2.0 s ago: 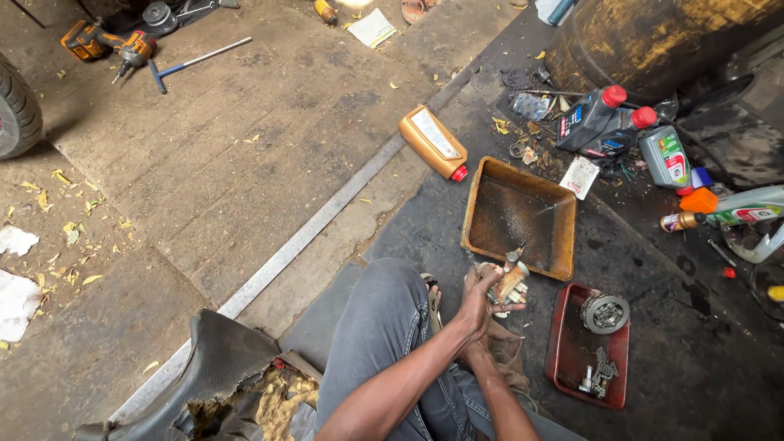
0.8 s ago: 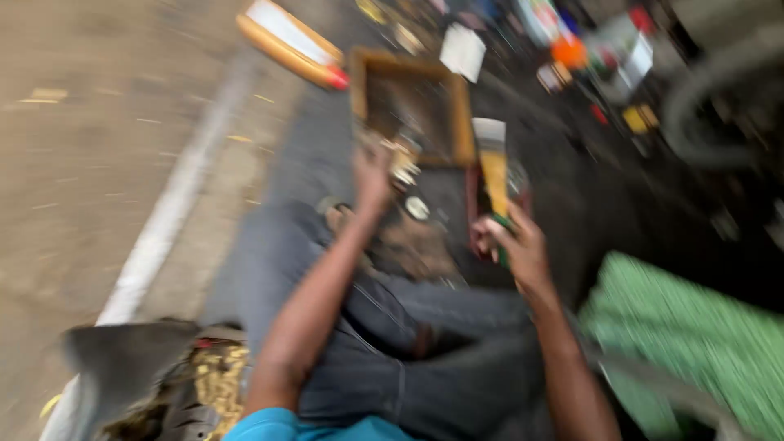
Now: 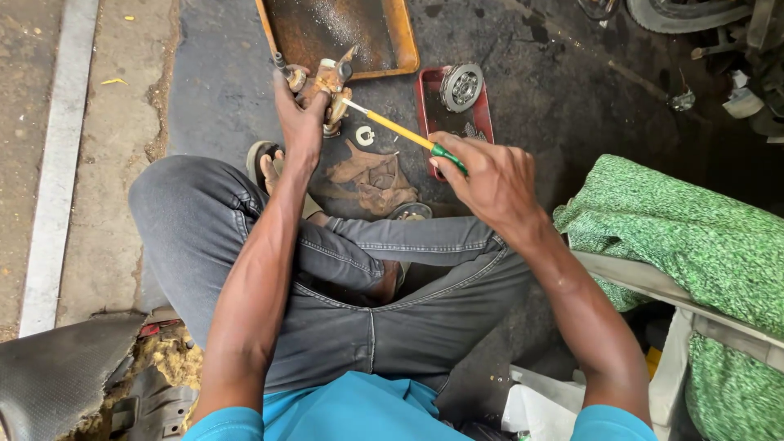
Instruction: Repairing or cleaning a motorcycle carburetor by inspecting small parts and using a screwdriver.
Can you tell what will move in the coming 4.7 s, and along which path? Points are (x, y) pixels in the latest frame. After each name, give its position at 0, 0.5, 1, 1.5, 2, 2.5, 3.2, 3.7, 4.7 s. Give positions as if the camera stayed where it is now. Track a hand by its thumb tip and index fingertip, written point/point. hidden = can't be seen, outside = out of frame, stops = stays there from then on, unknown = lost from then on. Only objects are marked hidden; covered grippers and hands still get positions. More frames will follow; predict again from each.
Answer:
rusty carburetor assembly: (325, 86) (325, 87) (327, 90) (329, 91) (294, 81) (282, 71) (303, 88) (316, 91) (324, 92)
yellow screwdriver with green handle: (410, 136) (403, 134) (401, 131) (403, 127) (389, 135) (375, 124) (374, 132) (386, 139) (393, 139)
left hand: (322, 93)/(298, 70) (325, 93)/(292, 61) (329, 97)/(299, 63) (330, 100)/(305, 69) (296, 98)/(247, 70) (289, 84)/(269, 57) (301, 97)/(260, 56) (318, 98)/(278, 62) (319, 100)/(289, 63)
right hand: (434, 163)/(436, 136) (425, 158)/(428, 135) (428, 157)/(428, 134) (439, 148)/(430, 131) (427, 162)/(415, 130) (406, 140)/(396, 126) (409, 158)/(401, 135) (421, 166)/(420, 144) (427, 153)/(434, 140)

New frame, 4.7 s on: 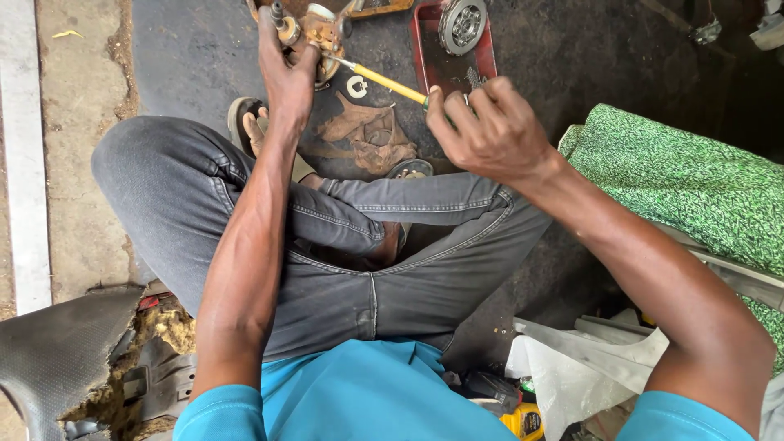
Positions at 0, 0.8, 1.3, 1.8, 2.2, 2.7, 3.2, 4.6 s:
right hand: (436, 104)/(444, 88) (434, 106)/(440, 86) (433, 128)/(442, 103) (429, 114)/(438, 112) (431, 116)/(433, 101) (430, 121)/(432, 100) (430, 116)/(418, 95) (430, 105)/(429, 91)

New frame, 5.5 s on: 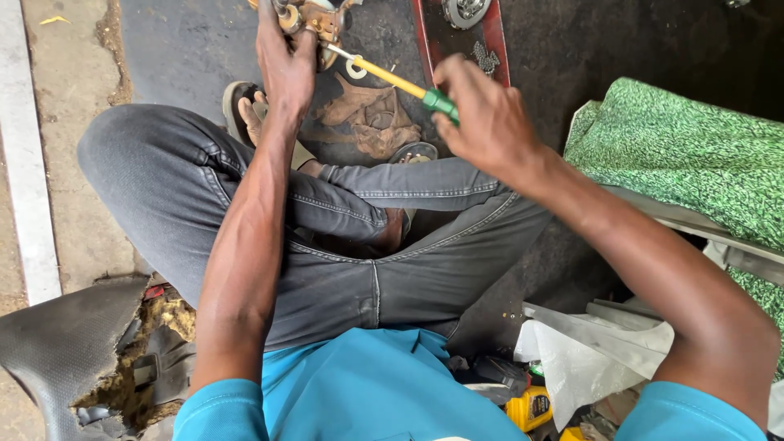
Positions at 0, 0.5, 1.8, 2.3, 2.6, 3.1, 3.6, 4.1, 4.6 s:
left hand: (306, 29)/outside (306, 29)/outside (305, 28)/outside (304, 27)/outside (301, 25)/outside (307, 27)/outside (310, 28)/(294, 5) (308, 27)/(291, 2) (305, 26)/(286, 2)
right hand: (433, 114)/(442, 88) (433, 107)/(443, 106) (428, 107)/(432, 91) (432, 105)/(425, 91) (428, 109)/(437, 87) (436, 103)/(426, 88) (432, 111)/(430, 89) (429, 113)/(429, 95) (423, 110)/(423, 94)

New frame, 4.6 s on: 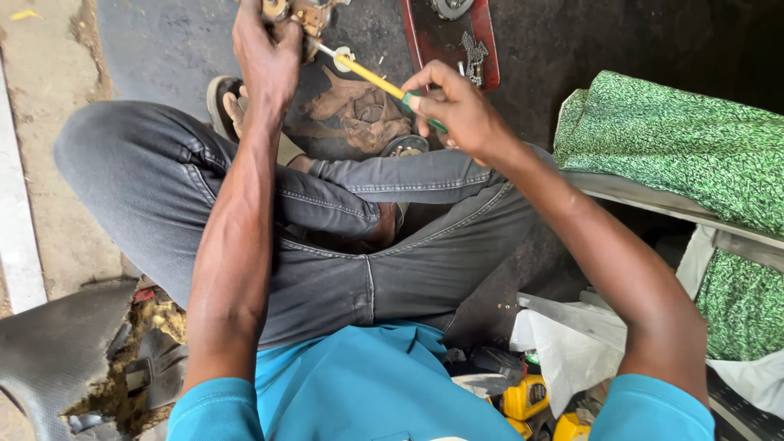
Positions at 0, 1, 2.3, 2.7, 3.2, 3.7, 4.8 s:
rusty carburetor assembly: (306, 15) (313, 18) (315, 20) (296, 32) (293, 33) (317, 62) (299, 39)
yellow screwdriver with green handle: (381, 83) (380, 68) (383, 81) (391, 79) (412, 60) (336, 13) (365, 82)
left hand: (289, 23)/outside (297, 22)/(282, 13) (297, 18)/(278, 7) outside/(263, 1) outside/(272, 1) (302, 13)/(285, 4) (288, 31)/(268, 19)
right hand: (411, 105)/(411, 89) (425, 94)/(423, 75) (410, 115)/(413, 103) (420, 120)/(424, 90) (425, 102)/(431, 84) (331, 49)/(331, 39) (383, 138)/(379, 97)

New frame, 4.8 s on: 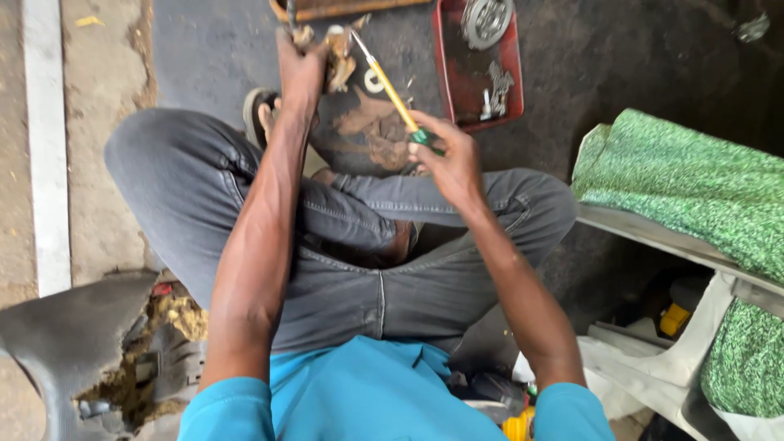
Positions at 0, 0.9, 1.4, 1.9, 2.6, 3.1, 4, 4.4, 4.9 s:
left hand: (321, 43)/(304, 31) (319, 48)/(309, 27) (322, 51)/(311, 29) (322, 53)/(312, 33) (325, 50)/(307, 23) (319, 47)/(301, 25) (321, 44)/(301, 23) (319, 44)/(302, 23) (315, 44)/(295, 17)
right hand: (408, 150)/(407, 111) (419, 147)/(414, 116) (416, 144)/(412, 114) (417, 145)/(412, 114) (429, 122)/(416, 104) (425, 116)/(418, 94) stops

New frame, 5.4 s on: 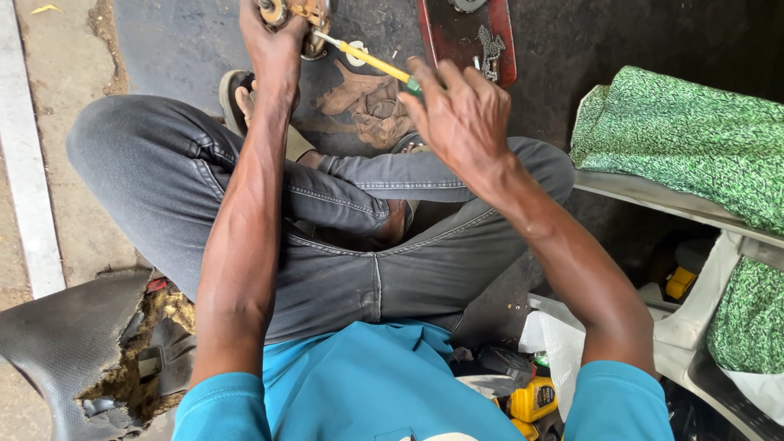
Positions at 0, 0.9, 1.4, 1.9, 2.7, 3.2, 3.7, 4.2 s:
rusty carburetor assembly: (305, 15) (320, 15) (322, 19) (319, 16) (317, 8) (315, 7) (294, 18) (220, 28)
yellow screwdriver with green handle: (381, 65) (385, 74) (381, 79) (377, 72) (381, 68) (378, 61) (357, 68) (313, 73)
left hand: (297, 19)/outside (325, 20)/(304, 8) (322, 25)/(303, 14) (322, 24)/(301, 12) (319, 18)/(300, 8) (314, 17)/(295, 7) (292, 24)/(282, 12) outside/(260, 0)
right hand: (410, 90)/(416, 60) (420, 106)/(416, 72) (414, 107)/(412, 74) (410, 103)/(417, 69) (412, 96)/(415, 68) (415, 91)/(417, 60) (397, 98)/(396, 79) (344, 95)/(339, 76)

